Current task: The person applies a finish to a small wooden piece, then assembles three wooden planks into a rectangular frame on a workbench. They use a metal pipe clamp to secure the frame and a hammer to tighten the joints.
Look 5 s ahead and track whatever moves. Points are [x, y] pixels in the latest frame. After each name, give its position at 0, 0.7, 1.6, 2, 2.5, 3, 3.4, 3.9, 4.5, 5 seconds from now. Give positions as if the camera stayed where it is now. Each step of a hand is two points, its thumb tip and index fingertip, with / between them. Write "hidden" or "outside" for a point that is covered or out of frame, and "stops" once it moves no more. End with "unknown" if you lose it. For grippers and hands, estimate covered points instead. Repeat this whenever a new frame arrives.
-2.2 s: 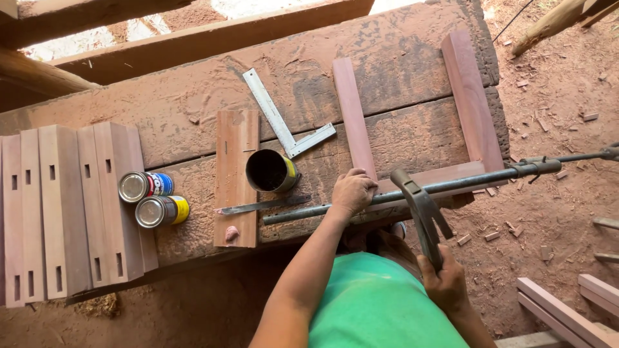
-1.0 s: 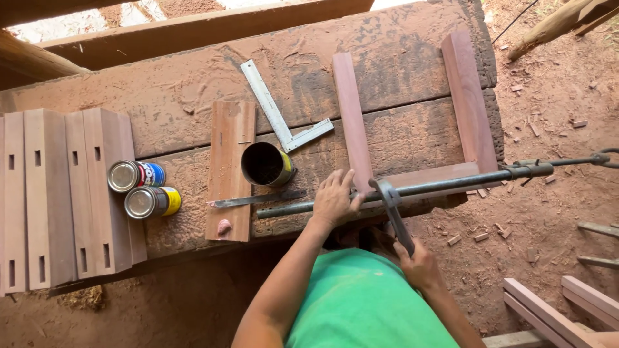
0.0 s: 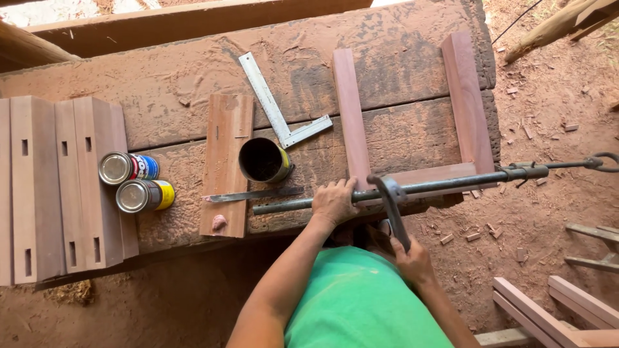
dark claw hammer: [393, 211] [432, 213] [404, 199] [389, 206] [388, 203] [394, 201] [390, 203] [392, 202] [424, 220] [421, 217]
left hand: [358, 203]/[352, 177] [356, 202]/[351, 178] [359, 200]/[352, 172] [360, 202]/[348, 163] [358, 202]/[346, 162] [361, 203]/[347, 162] [360, 201]/[346, 161] [358, 203]/[347, 161] [250, 152]/[257, 150] [268, 151]/[265, 153]
right hand: [396, 242]/[396, 247] [414, 246]/[414, 249] [401, 234]/[401, 235] [387, 237]/[394, 245] [386, 234]/[395, 242] [391, 232]/[399, 240] [387, 232]/[397, 244] [391, 232]/[398, 242] [417, 233]/[417, 244] [412, 232]/[413, 247]

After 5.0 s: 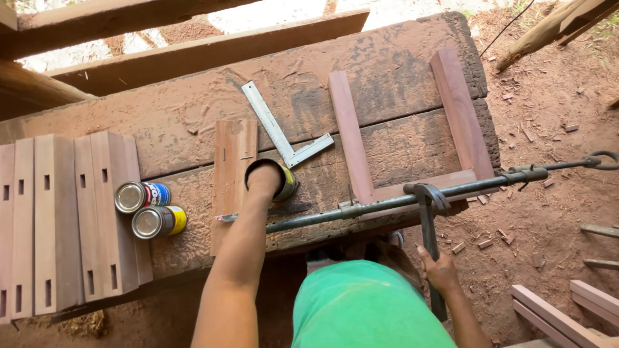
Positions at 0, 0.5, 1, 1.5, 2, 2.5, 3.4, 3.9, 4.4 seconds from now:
dark claw hammer: [428, 232] [427, 233] [423, 221] [476, 225] [487, 218] [492, 215] [493, 213] [505, 196] [512, 193]
small metal nail: hidden hidden hidden [413, 186] [452, 170] [441, 174] [444, 172] [452, 173] [451, 167]
left hand: [274, 177]/[271, 179] [260, 176]/[256, 178] [254, 175]/[252, 176] [412, 187]/[413, 179] [452, 172]/[450, 169] [442, 174]/[440, 170] [446, 173]/[445, 168] [452, 174]/[450, 173] [447, 179]/[451, 170]
right hand: [421, 248]/[423, 263] [425, 251]/[426, 260] [431, 247]/[437, 251] [474, 245]/[470, 247] [488, 237]/[482, 244] [492, 234]/[495, 246] [490, 233]/[494, 246] [512, 232]/[508, 235] [520, 226]/[514, 227]

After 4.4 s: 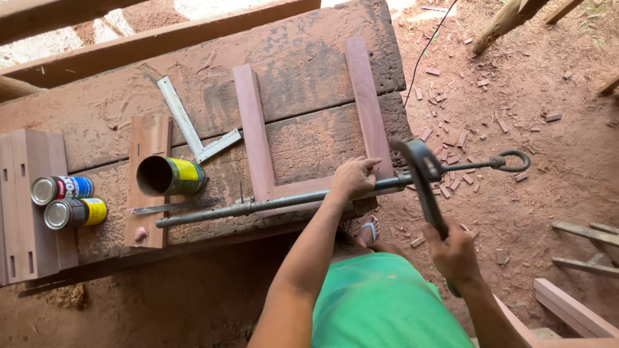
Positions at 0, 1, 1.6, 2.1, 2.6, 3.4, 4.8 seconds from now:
dark claw hammer: [427, 193] [474, 213] [523, 232] [457, 195] [425, 196] [466, 240] [494, 231]
left hand: [371, 176]/[380, 166] [380, 194]/[380, 172] [364, 209]/[348, 168] [350, 196]/[343, 181] stops
right hand: [427, 229]/[427, 230] [444, 250]/[444, 243] [465, 262]/[468, 248] [443, 243]/[446, 240] [419, 234]/[425, 238] [430, 251]/[436, 245] [440, 240]/[437, 243]

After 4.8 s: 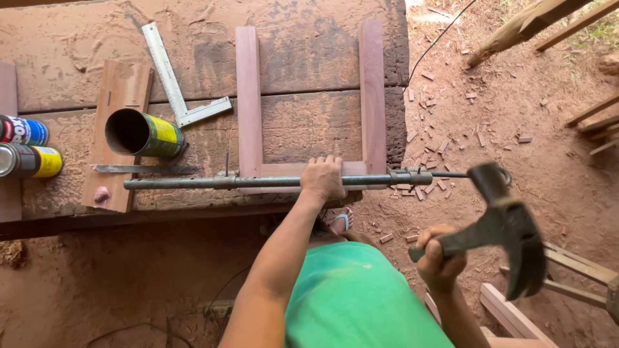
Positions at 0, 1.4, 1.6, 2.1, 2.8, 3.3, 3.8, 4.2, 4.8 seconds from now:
dark claw hammer: [488, 232] [400, 211] [395, 206] [324, 106] [308, 105] stops
left hand: [338, 183]/[335, 167] [340, 179]/[338, 167] [342, 177]/[341, 166] [303, 187]/[297, 168] [304, 190]/[301, 170] [316, 192]/[302, 163] [320, 190]/[306, 165] [320, 187]/[313, 175] [308, 182]/[295, 180]
right hand: [425, 235]/[421, 238] [392, 228]/[401, 242] [386, 223]/[393, 238] [329, 157]/[340, 134] [473, 167]/[472, 168] [483, 162]/[481, 176] [495, 162]/[476, 174] [500, 166]/[493, 172] [490, 169]/[487, 172]

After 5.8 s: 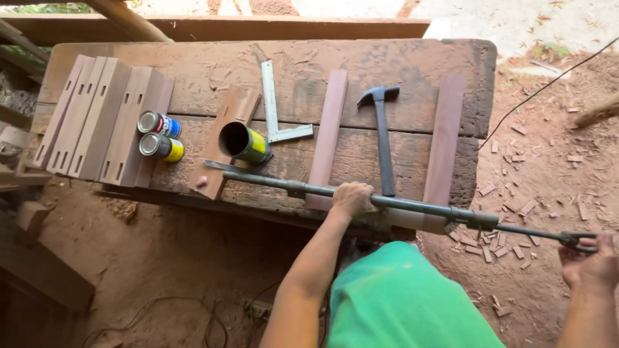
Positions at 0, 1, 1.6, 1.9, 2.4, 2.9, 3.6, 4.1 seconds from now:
dark claw hammer: [383, 138] [383, 138] [383, 138] [383, 138] [383, 138] [372, 128] [419, 206] [459, 272]
long metal pipe clamp: [387, 202] [399, 200] [399, 199] [399, 201] [396, 199] [370, 183] stops
U-shaped three-plank wooden frame: [381, 187] [375, 179] [379, 178] [377, 182] [377, 178] [370, 168] stops
left hand: [380, 206]/[366, 197] [380, 219]/[376, 184] [377, 206]/[380, 189] [376, 208]/[379, 190] [374, 206]/[377, 189] [355, 220]/[352, 195] [236, 138]/[240, 139] [275, 124]/[270, 129]
right hand: [607, 236]/[595, 241] outside/[606, 235] [617, 255]/[605, 237] [602, 246]/[593, 234] [604, 242]/[587, 244] [387, 168]/[405, 149] unknown

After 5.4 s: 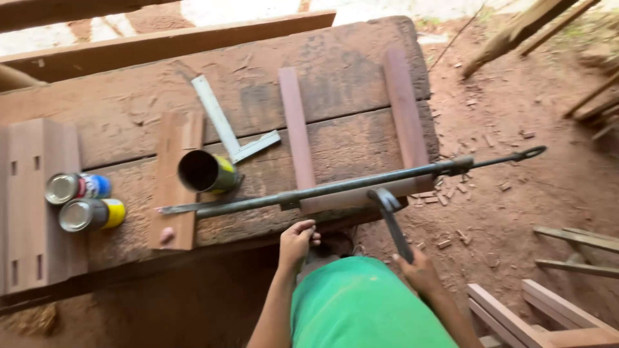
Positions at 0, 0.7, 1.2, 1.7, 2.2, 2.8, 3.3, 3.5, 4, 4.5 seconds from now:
dark claw hammer: [394, 225] [392, 225] [394, 226] [393, 225] [386, 221] [348, 221] [369, 220] [344, 216] [353, 218] [392, 223]
small metal nail: [314, 229] [302, 206] [306, 202] [308, 201] [308, 200] [308, 198] hidden hidden hidden hidden
left hand: [310, 230]/[315, 224] [302, 210]/[302, 202] [304, 205]/[304, 199] [306, 203]/[305, 198] [307, 201]/[307, 197] [309, 202]/[308, 196] [302, 210]/[271, 182] [299, 208]/[282, 173] stops
right hand: [396, 258]/[396, 257] [397, 255]/[401, 247] [400, 256]/[400, 251] [401, 256]/[402, 251] [397, 259]/[405, 264] [369, 249]/[373, 249] [386, 253]/[384, 233] [372, 244]/[377, 239] [373, 248]/[366, 229] [382, 249]/[383, 252]

